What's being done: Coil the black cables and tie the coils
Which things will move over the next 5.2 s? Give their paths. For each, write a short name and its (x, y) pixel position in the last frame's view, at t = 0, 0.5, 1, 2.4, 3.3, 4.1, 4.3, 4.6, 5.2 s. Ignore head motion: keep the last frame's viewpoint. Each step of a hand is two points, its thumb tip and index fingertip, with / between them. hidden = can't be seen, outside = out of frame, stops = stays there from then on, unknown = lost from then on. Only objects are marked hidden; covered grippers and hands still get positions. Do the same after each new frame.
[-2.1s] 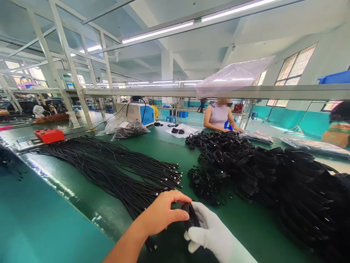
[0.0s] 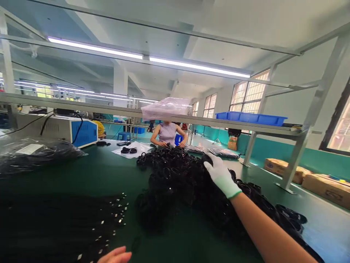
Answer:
coiled black cable: (207, 161) (181, 152) hidden hidden hidden hidden hidden hidden hidden
small tangle of black rubber bands: hidden hidden hidden hidden (156, 243) (162, 237) (162, 243) (159, 248) (162, 238)
right hand: (193, 162)/(194, 154) (172, 155)/(174, 149) (161, 162)/(162, 157) (162, 239)/(156, 246) (151, 247)/(146, 238) (152, 243)/(151, 245) (153, 244)/(151, 246) (150, 254)/(146, 254) (151, 237)/(150, 255)

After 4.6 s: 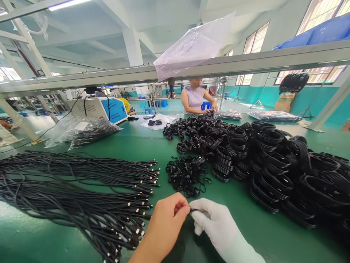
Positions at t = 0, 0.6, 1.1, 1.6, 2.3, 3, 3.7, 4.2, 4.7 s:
small tangle of black rubber bands: (191, 210) (195, 204) (191, 210) (191, 211) (193, 212) (193, 219) (198, 226) hidden hidden
small tangle of black rubber bands: hidden hidden hidden hidden hidden hidden hidden (186, 203) (191, 210)
left hand: (177, 209)/(177, 215) (167, 209)/(164, 216) (176, 210)/(177, 214) (174, 208)/(175, 214) (179, 216)/(183, 223) (178, 218)/(179, 225) (162, 192)/(166, 196) (175, 200)/(171, 204) (180, 206)/(178, 213)
right hand: (183, 213)/(178, 211) (182, 202)/(183, 214) (181, 208)/(183, 223) (189, 213)/(187, 224) (189, 213)/(189, 226) (188, 219)/(191, 226) (189, 213)/(202, 225) (186, 203)/(182, 200) (181, 208)/(186, 220)

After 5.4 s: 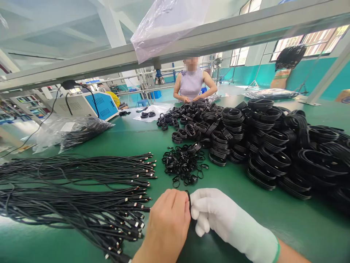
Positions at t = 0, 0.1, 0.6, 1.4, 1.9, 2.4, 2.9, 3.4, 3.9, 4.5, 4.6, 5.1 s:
small tangle of black rubber bands: (189, 199) (189, 199) (187, 207) (187, 200) (191, 209) (187, 206) (191, 205) hidden hidden hidden hidden hidden
black rubber band: hidden hidden hidden hidden hidden hidden hidden (176, 181) (190, 192) (195, 195) hidden hidden
left hand: (171, 200)/(177, 210) (170, 199)/(175, 210) (168, 203)/(177, 204) (169, 204)/(176, 208) (175, 210)/(177, 217) (170, 214)/(179, 221) (152, 201)/(155, 212) (162, 178)/(164, 183) (174, 199)/(176, 195) (154, 200)/(158, 206) (159, 195)/(163, 200) (172, 185)/(170, 188)
right hand: (183, 202)/(184, 214) (182, 206)/(183, 215) (184, 207)/(184, 216) (184, 208)/(184, 213) (189, 214)/(189, 216) (181, 209)/(185, 220) (191, 199)/(197, 207) (188, 188)/(184, 192) (180, 195)/(185, 206) (191, 196)/(197, 202) (190, 198)/(197, 206) (189, 185)/(187, 190)

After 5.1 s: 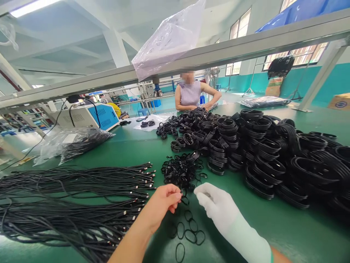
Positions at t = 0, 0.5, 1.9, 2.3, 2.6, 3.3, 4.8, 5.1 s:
black rubber band: (185, 200) (179, 214) hidden hidden hidden hidden hidden hidden
short black tie strip: hidden hidden (196, 202) (197, 205) hidden hidden (211, 226) (211, 226)
left hand: (171, 196)/(170, 199) (161, 208)/(162, 214) (164, 195)/(165, 204) (173, 206)/(180, 205) (171, 207)/(170, 213) (173, 214)/(171, 222) (189, 189)/(192, 190) (181, 196)/(185, 201)
right hand: (188, 195)/(187, 201) (189, 207)/(190, 217) (184, 198)/(183, 199) (187, 196)/(185, 199) (186, 197)/(183, 197) (198, 227)/(200, 227) (207, 182)/(199, 184) (203, 185)/(195, 181)

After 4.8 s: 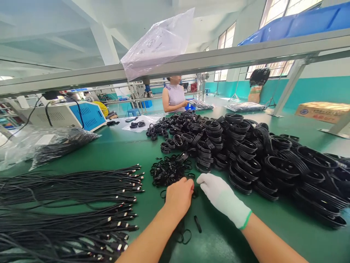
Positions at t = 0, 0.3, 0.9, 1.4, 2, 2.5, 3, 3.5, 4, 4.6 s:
small tangle of black rubber bands: hidden hidden hidden hidden hidden (171, 176) (170, 183) (175, 179) (178, 186) (180, 182)
left hand: (177, 190)/(181, 191) (169, 197)/(173, 201) (168, 186)/(172, 191) (155, 186)/(156, 175) (153, 171)/(156, 169) (157, 181)/(158, 178) (161, 179)/(159, 181) (157, 183)/(158, 178) (152, 182)/(154, 186) (153, 184)/(153, 185)
right hand: (194, 182)/(187, 184) (191, 185)/(183, 181) (187, 191)/(183, 193) (173, 184)/(168, 174) (176, 165)/(170, 160) (163, 178)/(163, 176) (168, 183)/(167, 181) (168, 178)/(171, 187) (169, 188)/(171, 193) (173, 185)/(179, 187)

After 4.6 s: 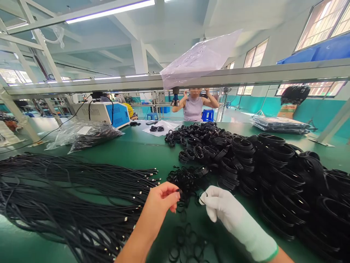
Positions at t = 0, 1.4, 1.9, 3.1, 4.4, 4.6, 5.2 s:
left hand: (172, 196)/(172, 197) (176, 200)/(176, 201) (172, 200)/(169, 199) (182, 190)/(188, 193) (157, 203)/(160, 209) (160, 208)/(165, 212) (170, 200)/(175, 198)
right hand: (193, 202)/(199, 207) (188, 199)/(184, 202) (192, 201)/(192, 204) (200, 189)/(194, 190) (197, 198)/(195, 204) (191, 202)/(190, 210) (194, 195)/(185, 195)

